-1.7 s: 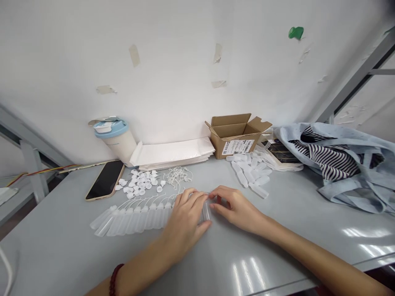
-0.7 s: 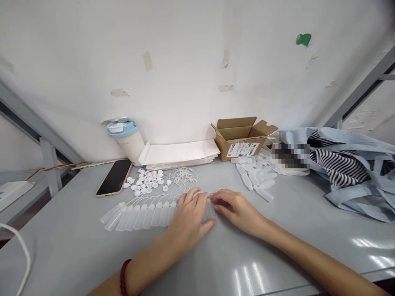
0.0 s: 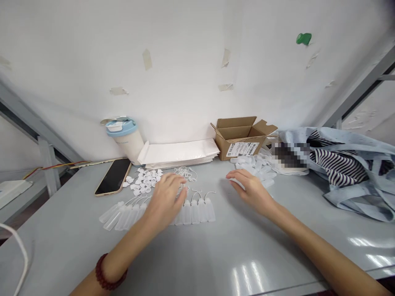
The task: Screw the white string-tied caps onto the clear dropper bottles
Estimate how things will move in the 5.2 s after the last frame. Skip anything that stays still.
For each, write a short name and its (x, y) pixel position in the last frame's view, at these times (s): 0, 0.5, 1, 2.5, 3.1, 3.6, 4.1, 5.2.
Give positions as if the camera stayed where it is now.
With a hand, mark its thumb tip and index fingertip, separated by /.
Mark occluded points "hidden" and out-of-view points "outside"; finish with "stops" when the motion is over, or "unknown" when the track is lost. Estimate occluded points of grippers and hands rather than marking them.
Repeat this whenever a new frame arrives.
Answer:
clear dropper bottle: hidden (247, 180) (244, 178) (216, 201) (215, 202) (216, 211) (218, 198) (219, 209)
white string-tied cap: hidden hidden (174, 179) (206, 201) (205, 202) (207, 208) (214, 190) (216, 199)
left hand: (186, 187)/(188, 185) (184, 186)/(184, 185) (177, 179)/(180, 179) (205, 206)/(208, 199) (208, 207)/(209, 200) (212, 214)/(218, 211) (209, 206)/(212, 190) (219, 218)/(221, 201)
right hand: (232, 180)/(225, 181) (247, 171)/(239, 171) (245, 175)/(243, 174) (218, 206)/(211, 198) (219, 209)/(213, 196) (218, 217)/(205, 200) (217, 205)/(216, 188) (220, 201)/(215, 204)

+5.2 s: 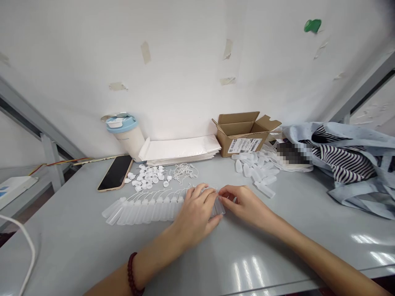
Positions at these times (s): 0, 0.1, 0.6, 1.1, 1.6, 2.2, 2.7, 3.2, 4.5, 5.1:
clear dropper bottle: (265, 190) (265, 190) (265, 190) (265, 190) (265, 190) (259, 190) (244, 191) (238, 188) (223, 202) (227, 199)
white string-tied cap: hidden hidden hidden hidden hidden hidden hidden (203, 189) (218, 197) (223, 192)
left hand: (220, 214)/(222, 197) (219, 213)/(221, 198) (218, 215)/(221, 198) (218, 212)/(219, 198) (219, 212)/(218, 195) (177, 175)/(180, 174) (198, 183)/(198, 184) (202, 190)/(209, 190) (214, 218)/(229, 208) (211, 216)/(226, 208)
right hand: (221, 197)/(216, 201) (221, 197)/(215, 200) (233, 187)/(232, 193) (253, 186)/(265, 192) (266, 186)/(277, 188) (261, 191)/(265, 193) (245, 193)/(247, 195) (234, 189)/(235, 188) (223, 205)/(217, 193) (225, 197)/(227, 196)

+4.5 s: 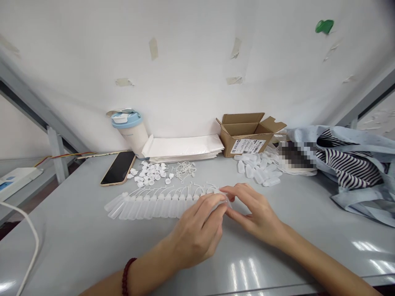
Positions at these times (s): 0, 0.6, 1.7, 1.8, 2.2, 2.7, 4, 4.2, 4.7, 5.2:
left hand: (216, 217)/(231, 208) (214, 215)/(229, 208) (208, 204)/(219, 199) (208, 205)/(218, 199) (205, 201)/(217, 195) (190, 183)/(196, 179) (196, 187)/(202, 184) (194, 185)/(200, 182) (182, 179)/(186, 178) (190, 182)/(194, 178)
right hand: (225, 204)/(220, 192) (227, 197)/(230, 196) (223, 194)/(226, 203) (223, 194)/(226, 204) (224, 194)/(223, 202) (231, 188)/(230, 193) (223, 215)/(221, 194) (222, 217)/(221, 195) (225, 218)/(222, 189) (281, 176)/(272, 175)

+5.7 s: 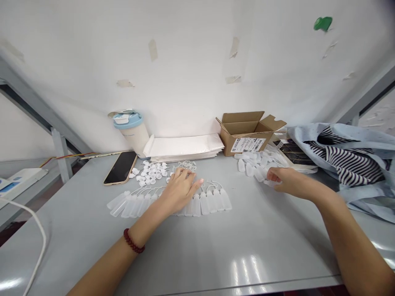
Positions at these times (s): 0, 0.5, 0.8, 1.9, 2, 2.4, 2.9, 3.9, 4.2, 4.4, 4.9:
clear dropper bottle: (272, 182) (258, 188) (247, 191) (223, 197) (224, 197) (223, 196) (226, 193) (233, 198) stops
white string-tied cap: hidden hidden hidden (217, 189) (219, 190) (219, 188) (223, 186) (229, 190) stops
left hand: (201, 180)/(198, 179) (200, 178)/(198, 175) (200, 177)/(198, 177) (210, 195)/(223, 195) (211, 198)/(224, 196) (210, 199)/(223, 195) (211, 200)/(222, 191) (201, 192)/(209, 184) (193, 186)/(201, 178) (187, 180)/(193, 175) (184, 176)/(188, 173)
right hand: (280, 188)/(270, 184) (262, 192)/(254, 189) (248, 194)/(242, 191) (225, 203)/(217, 190) (224, 203)/(217, 192) (224, 201)/(218, 190) (226, 192)/(224, 188) (230, 193)/(228, 197) (230, 190)/(229, 197) (231, 188)/(230, 195) (245, 171)/(238, 170)

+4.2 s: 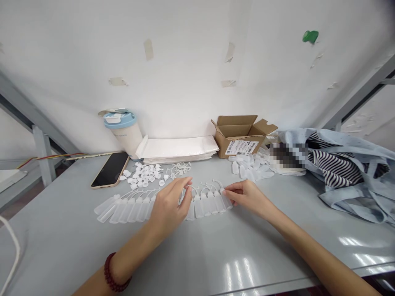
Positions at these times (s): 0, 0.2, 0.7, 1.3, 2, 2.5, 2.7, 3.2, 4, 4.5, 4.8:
clear dropper bottle: hidden hidden (236, 168) (234, 168) (231, 175) (216, 196) (216, 196) (217, 198) (220, 198) (222, 201) (219, 208)
white string-tied cap: hidden hidden hidden hidden (187, 182) (207, 190) (209, 191) (213, 190) (218, 189) (219, 188) (217, 195)
left hand: (187, 188)/(195, 180) (181, 183)/(188, 177) (178, 178)/(182, 175) (184, 173)/(186, 173) (187, 184)/(192, 185) (200, 194)/(208, 194) (202, 196)/(212, 194) (206, 204)/(220, 195) (207, 215)/(224, 205) (213, 213)/(219, 191) (216, 217)/(221, 193)
right hand: (224, 192)/(223, 200) (225, 190)/(224, 197) (239, 174)/(233, 172) (235, 175)/(228, 176) (232, 179)/(227, 170) (218, 202)/(210, 191) (218, 204)/(210, 189) (219, 204)/(212, 185) (219, 199)/(219, 192) (221, 197)/(221, 191) (218, 203)/(217, 200)

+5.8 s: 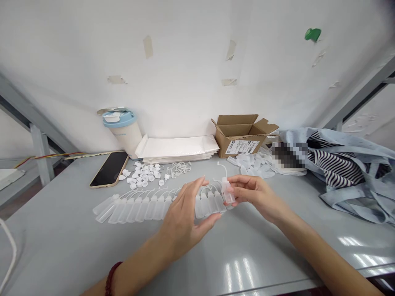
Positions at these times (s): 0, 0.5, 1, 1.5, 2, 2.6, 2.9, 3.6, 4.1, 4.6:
white string-tied cap: (225, 181) (231, 189) (230, 190) (229, 190) (228, 190) (228, 190) (228, 190) hidden hidden hidden
clear dropper bottle: hidden hidden hidden hidden hidden (242, 172) (242, 173) (219, 198) (215, 207) (217, 202)
white string-tied cap: hidden hidden hidden hidden hidden hidden (169, 164) (197, 186) (209, 196) (212, 192)
left hand: (215, 211)/(206, 177) (207, 206)/(199, 174) (201, 203)/(196, 173) (184, 184)/(176, 160) (157, 180)/(165, 180) (177, 178)/(178, 180) (169, 165)/(173, 163) (195, 188)/(198, 189) (199, 202)/(213, 200) (199, 208)/(214, 204)
right hand: (227, 188)/(221, 185) (231, 194)/(230, 196) (230, 194)/(236, 204) (232, 192)/(234, 201) (246, 173)/(241, 173) (243, 175)/(238, 174) (242, 174)/(237, 175) (220, 201)/(215, 187) (214, 209)/(206, 193) (217, 199)/(210, 190)

